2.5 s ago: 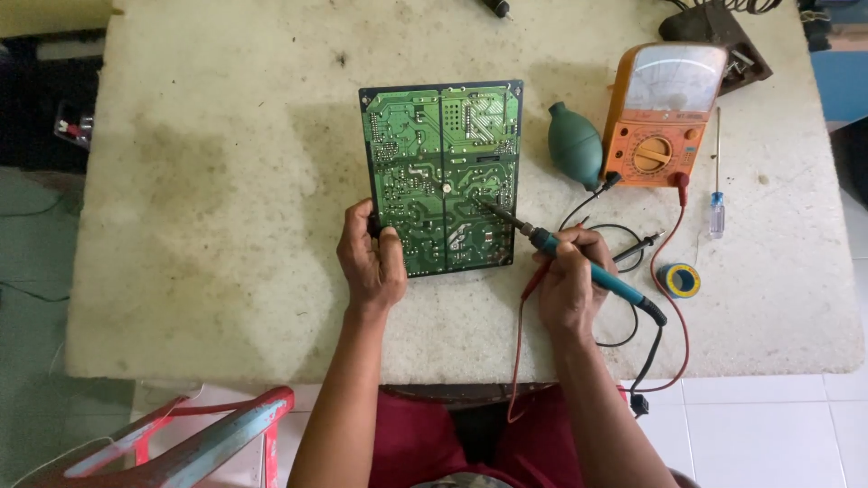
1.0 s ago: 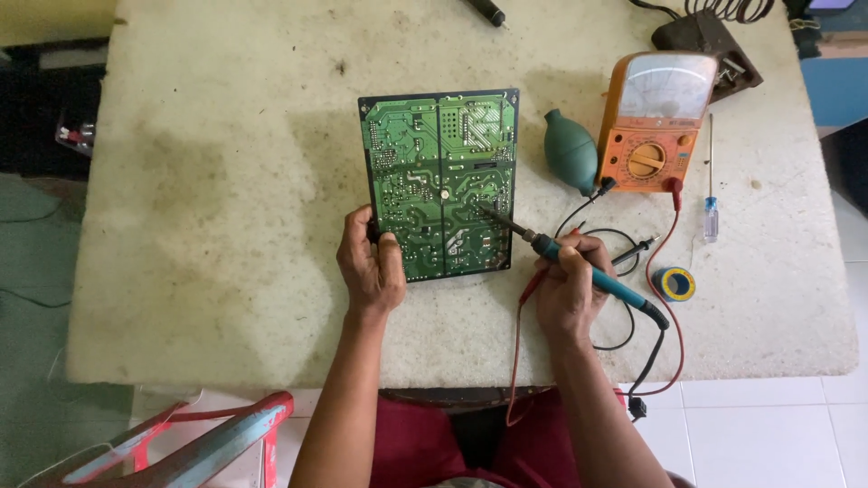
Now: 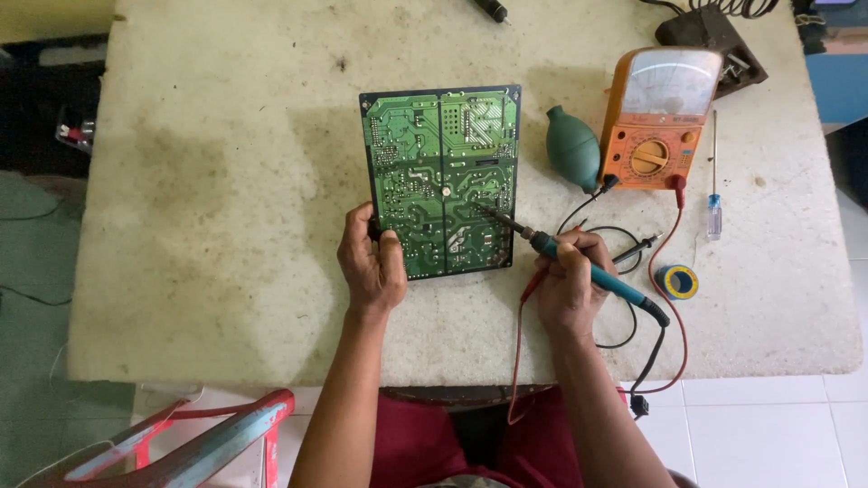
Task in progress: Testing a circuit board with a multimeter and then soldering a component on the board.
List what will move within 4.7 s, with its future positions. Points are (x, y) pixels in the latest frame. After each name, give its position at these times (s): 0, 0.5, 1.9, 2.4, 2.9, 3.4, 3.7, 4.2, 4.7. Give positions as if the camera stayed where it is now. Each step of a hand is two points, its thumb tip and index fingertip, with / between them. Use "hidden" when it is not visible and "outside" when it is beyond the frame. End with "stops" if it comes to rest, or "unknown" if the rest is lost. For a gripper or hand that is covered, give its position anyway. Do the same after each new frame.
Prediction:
teal soldering iron: (570, 262) (562, 259) (563, 256) (563, 254) (562, 255) (563, 255) (567, 253) (554, 255) (553, 254)
right hand: (563, 248)/(556, 240) (554, 248)/(546, 239) (555, 243)/(543, 237) (554, 238)/(547, 233) (555, 238)/(549, 233) (555, 238)/(549, 232) (564, 241)/(555, 234) (549, 242)/(543, 236) (544, 243)/(538, 238)

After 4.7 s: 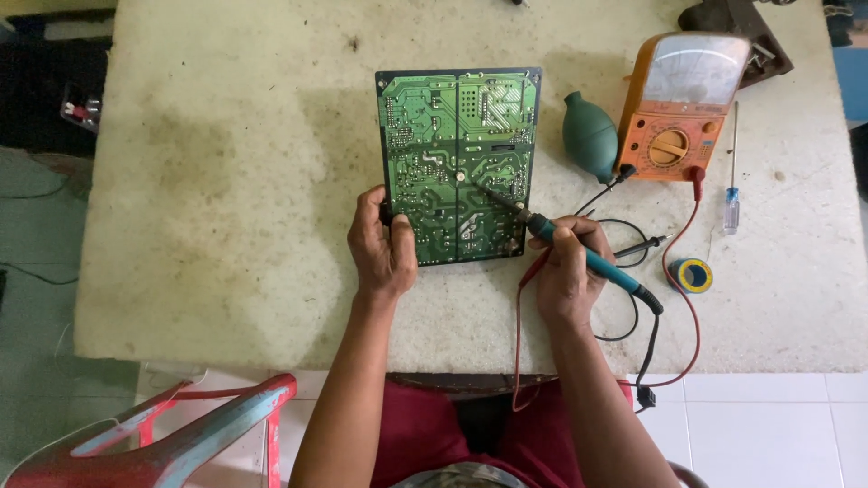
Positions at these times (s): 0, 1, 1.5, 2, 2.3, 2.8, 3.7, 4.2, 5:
right hand: (559, 232)/(552, 228) (562, 232)/(551, 228) (560, 231)/(547, 226) (560, 229)/(549, 223) (560, 226)/(552, 220) (560, 226)/(555, 221) (560, 224)/(554, 219) (560, 221)/(551, 208) (559, 221)/(549, 212)

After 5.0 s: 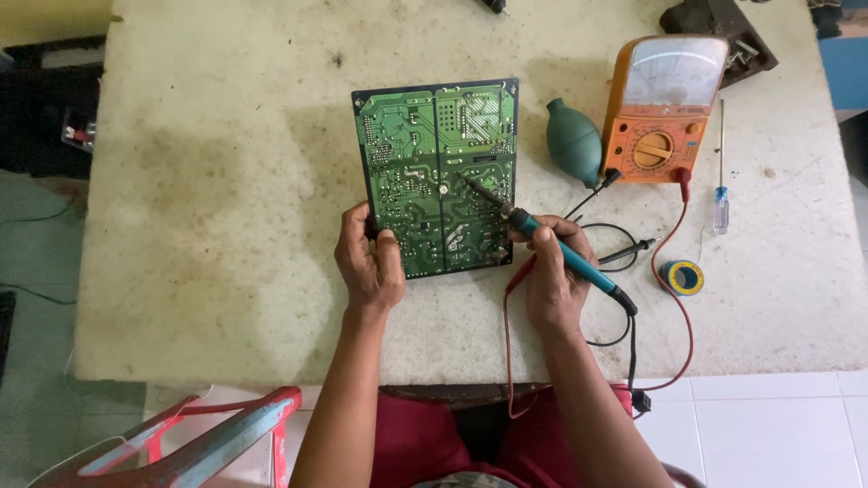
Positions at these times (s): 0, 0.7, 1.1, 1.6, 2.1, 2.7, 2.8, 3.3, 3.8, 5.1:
teal soldering iron: (547, 241) (548, 241) (562, 245) (622, 282) (557, 287) (550, 284) (549, 282) (546, 281) (548, 283) (537, 292)
right hand: (541, 230)/(533, 220) (540, 229)/(533, 220) (564, 232)/(548, 218) (625, 275)/(624, 260) (548, 277)/(549, 262) (533, 271)/(536, 257) (534, 270)/(536, 257) (532, 269)/(534, 257) (531, 271)/(533, 258) (517, 275)/(519, 265)

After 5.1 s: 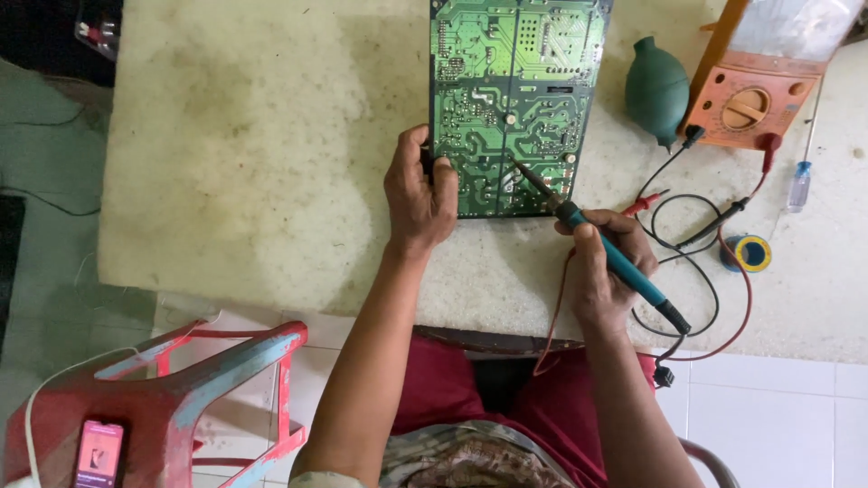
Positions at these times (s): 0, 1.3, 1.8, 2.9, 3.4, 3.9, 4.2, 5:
teal soldering iron: (599, 244) (598, 245) (583, 235) (563, 229) stops
right hand: (582, 223)/(582, 214) (578, 224)/(577, 215) (580, 218)/(571, 204) (547, 216)/(551, 206) (541, 214)/(544, 202) stops

